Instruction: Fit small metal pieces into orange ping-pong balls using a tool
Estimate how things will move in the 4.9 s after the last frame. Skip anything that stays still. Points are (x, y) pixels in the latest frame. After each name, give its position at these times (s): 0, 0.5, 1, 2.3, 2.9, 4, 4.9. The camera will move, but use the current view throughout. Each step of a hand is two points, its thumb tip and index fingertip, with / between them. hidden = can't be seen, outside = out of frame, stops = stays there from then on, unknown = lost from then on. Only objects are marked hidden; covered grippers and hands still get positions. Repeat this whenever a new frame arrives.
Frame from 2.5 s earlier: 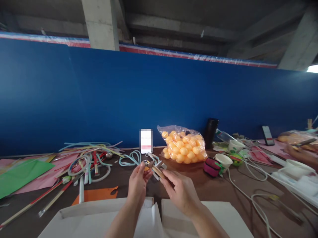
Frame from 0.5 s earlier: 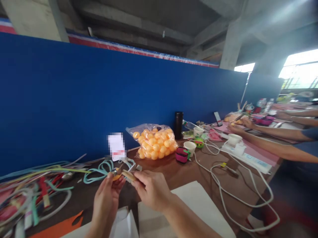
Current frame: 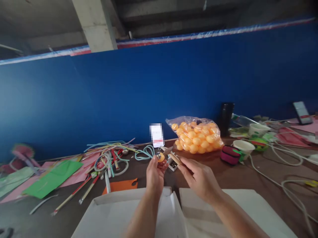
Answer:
orange ping-pong ball with metal studs: (160, 157) (161, 158) (162, 158) (159, 158) (162, 158) (168, 159) (169, 159)
small wooden-handled hammer: (176, 160) (175, 161) (177, 163) (206, 191) stops
left hand: (156, 155)/(160, 156) (157, 155)/(160, 157) (159, 156)/(160, 157) (158, 156)/(159, 157) (160, 157)/(161, 155) (164, 157)/(167, 156) (166, 158)/(167, 154)
right hand: (182, 166)/(177, 158) (181, 168)/(177, 158) (181, 168)/(175, 160) (186, 167)/(184, 168) (173, 165)/(173, 166) (179, 157)/(180, 159) (179, 160)/(177, 157)

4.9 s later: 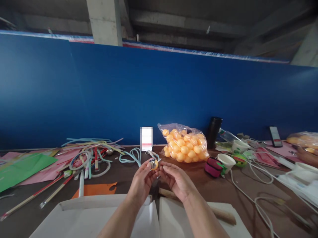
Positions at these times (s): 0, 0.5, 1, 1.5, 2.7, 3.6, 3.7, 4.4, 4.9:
right hand: (164, 167)/(163, 163) (164, 166)/(164, 163) (166, 165)/(165, 166) (164, 165)/(163, 167) (162, 167)/(162, 169) stops

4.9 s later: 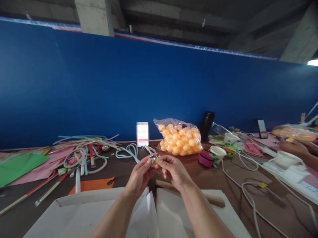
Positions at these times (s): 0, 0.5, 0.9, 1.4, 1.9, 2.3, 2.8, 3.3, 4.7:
orange ping-pong ball with metal studs: (155, 161) (154, 161) (154, 161) (154, 160) (154, 160) (154, 161) (154, 161) (154, 161) (143, 155)
small wooden-handled hammer: (182, 190) (182, 190) (182, 190) (182, 190) (182, 190) (182, 190) (182, 190) (182, 190) (168, 167)
left hand: (151, 160)/(155, 154) (151, 160)/(155, 153) (151, 160)/(155, 153) (151, 160)/(155, 153) (152, 160)/(155, 153) (153, 161)/(156, 154) (150, 160)/(154, 153) (151, 160)/(155, 154) (140, 155)/(143, 152)
right hand: (159, 161)/(158, 163) (159, 161)/(158, 163) (159, 160)/(158, 162) (159, 161)/(158, 162) (158, 161)/(158, 162) (159, 161)/(160, 163) (161, 156)/(160, 161) (157, 159)/(159, 161) (167, 169)/(165, 170)

